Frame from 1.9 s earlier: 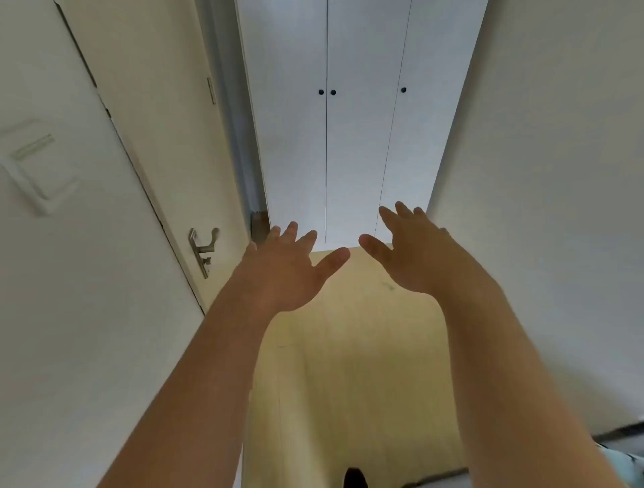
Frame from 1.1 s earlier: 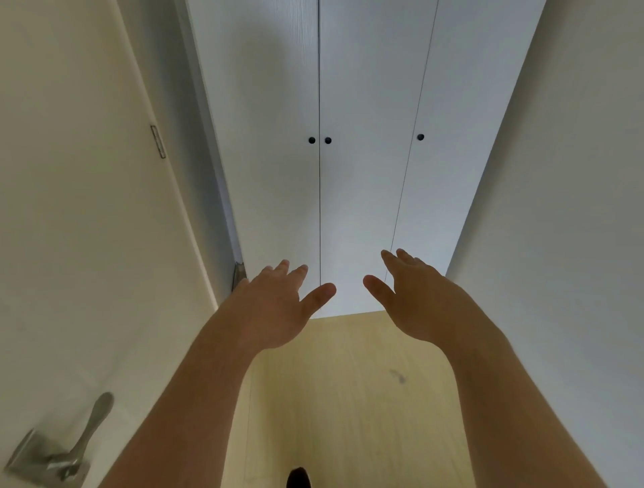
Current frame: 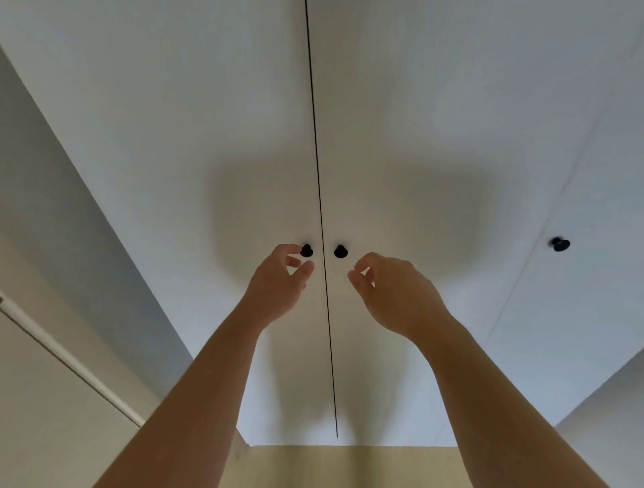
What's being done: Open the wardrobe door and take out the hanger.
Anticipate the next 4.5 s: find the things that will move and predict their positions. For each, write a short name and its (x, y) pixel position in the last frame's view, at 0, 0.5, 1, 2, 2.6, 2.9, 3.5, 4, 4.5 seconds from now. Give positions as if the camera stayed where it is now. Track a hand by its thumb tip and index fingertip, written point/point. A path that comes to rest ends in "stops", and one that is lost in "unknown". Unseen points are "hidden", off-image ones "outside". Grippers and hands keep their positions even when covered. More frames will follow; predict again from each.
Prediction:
white wardrobe door with black knob: (211, 231) (217, 233) (226, 264) (86, 380) (30, 352) (8, 319) stops
white wardrobe door with black knob: (433, 231) (433, 231) (433, 231) (433, 231) (433, 231) (433, 231) (433, 231) (434, 232) (425, 253)
left hand: (311, 260)/(303, 248) (317, 264)/(314, 246) (293, 308)/(297, 293) outside outside outside (264, 269)/(277, 260) (308, 226)/(317, 218) (329, 242)/(344, 260)
right hand: (352, 269)/(356, 269) (341, 258)/(344, 258) (312, 275)/(307, 266) (60, 463)/outside outside outside (316, 275)/(313, 272) (335, 247)/(331, 245) (345, 269)/(337, 271)

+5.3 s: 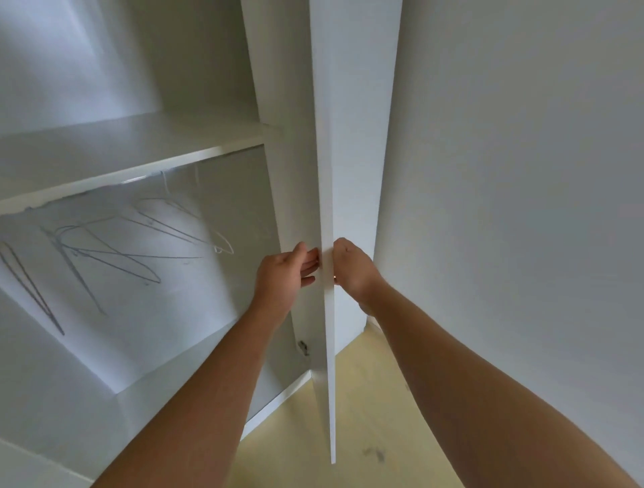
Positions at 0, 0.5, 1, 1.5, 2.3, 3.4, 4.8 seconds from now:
white wardrobe door with black knob: (325, 236) (353, 189) (358, 182) (235, 277) stops
white wire hanger: outside outside outside outside outside outside (207, 283)
left hand: (303, 247)/(318, 253) (377, 220)/(386, 224) (391, 215)/(399, 217) (215, 259)/(234, 267) outside outside (148, 303)/(150, 307)
right hand: (343, 248)/(331, 262) (419, 236)/(411, 245) (424, 223)/(421, 216) (246, 256)/(243, 274) (82, 304)/(90, 320) (78, 301)/(91, 308) (215, 269)/(207, 280)

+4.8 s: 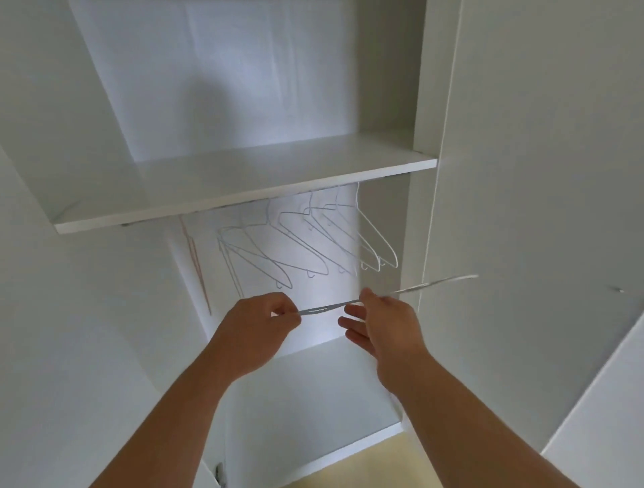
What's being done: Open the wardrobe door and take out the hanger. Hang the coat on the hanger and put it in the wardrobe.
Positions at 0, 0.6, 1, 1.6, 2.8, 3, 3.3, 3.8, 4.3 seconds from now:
white wire hanger: (347, 304) (503, 353) outside hidden hidden hidden hidden hidden hidden
left hand: (297, 312)/(298, 316) (451, 312)/(449, 306) outside unknown
right hand: (362, 293)/(353, 302) (535, 377)/(509, 362) outside unknown

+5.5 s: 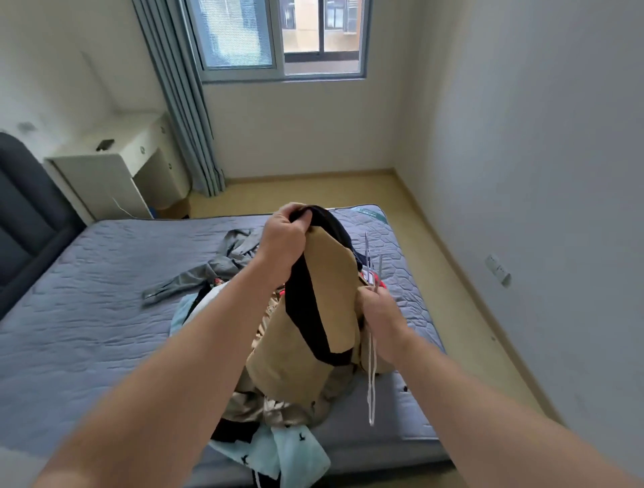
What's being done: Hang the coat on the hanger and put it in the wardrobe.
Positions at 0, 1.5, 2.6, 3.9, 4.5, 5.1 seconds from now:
white wire hanger: (372, 322) (418, 260) (480, 271) (483, 227) (544, 278) (481, 269)
tan and black jacket: (307, 317) (393, 303) (384, 320) (406, 348) (405, 345) (380, 336)
left hand: (309, 213)/(319, 211) (380, 280)/(385, 276) (406, 222)/(404, 227) (395, 337)/(398, 336) (418, 230)/(430, 236) (423, 248)/(450, 234)
right hand: (353, 296)/(353, 297) (452, 237)/(439, 233) (436, 273)/(470, 255) (481, 234)/(482, 230) (499, 257)/(533, 252) (454, 276)/(459, 272)

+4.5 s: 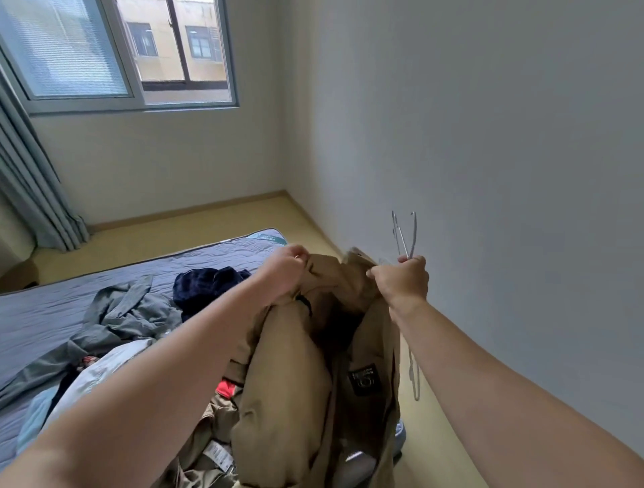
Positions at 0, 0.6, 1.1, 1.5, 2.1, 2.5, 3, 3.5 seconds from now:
white wire hanger: (409, 282) (358, 286) (362, 246) (384, 242) (408, 233) (445, 252) (438, 296) (410, 300)
tan and black jacket: (317, 372) (290, 373) (329, 370) (341, 364) (349, 351) (356, 357) (347, 360) (331, 355)
left hand: (298, 259)/(309, 264) (301, 281)/(323, 261) (296, 333)/(293, 322) (295, 327)/(288, 326) (310, 322)/(304, 313) (315, 289)/(307, 280) (321, 276)/(316, 270) (321, 247)/(302, 261)
right hand: (371, 271)/(396, 261) (338, 299)/(341, 294) (360, 261)/(365, 251) (378, 260)/(385, 248) (397, 252)/(401, 239) (435, 266)/(437, 258) (429, 302)/(430, 292) (398, 272)/(398, 291)

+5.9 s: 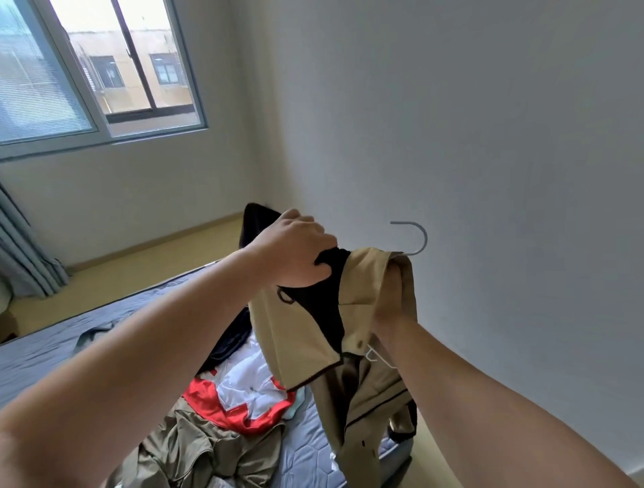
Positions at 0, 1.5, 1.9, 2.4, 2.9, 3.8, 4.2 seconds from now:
white wire hanger: (382, 282) (310, 312) (283, 296) (246, 286) (237, 289) (242, 258) (238, 260)
tan and black jacket: (332, 332) (299, 377) (283, 381) (274, 360) (260, 370) (282, 308) (280, 335)
left hand: (327, 262)/(327, 256) (279, 303)/(263, 307) (291, 276)/(243, 291) (254, 271)/(210, 300) (243, 270)/(211, 298) (250, 235)/(226, 267) (256, 241)/(235, 271)
right hand: (376, 258)/(364, 261) (326, 298)/(327, 284) (384, 312)/(383, 314) (362, 252)/(362, 264) (307, 230)/(313, 239) (348, 240)/(350, 248) (339, 236)/(340, 252)

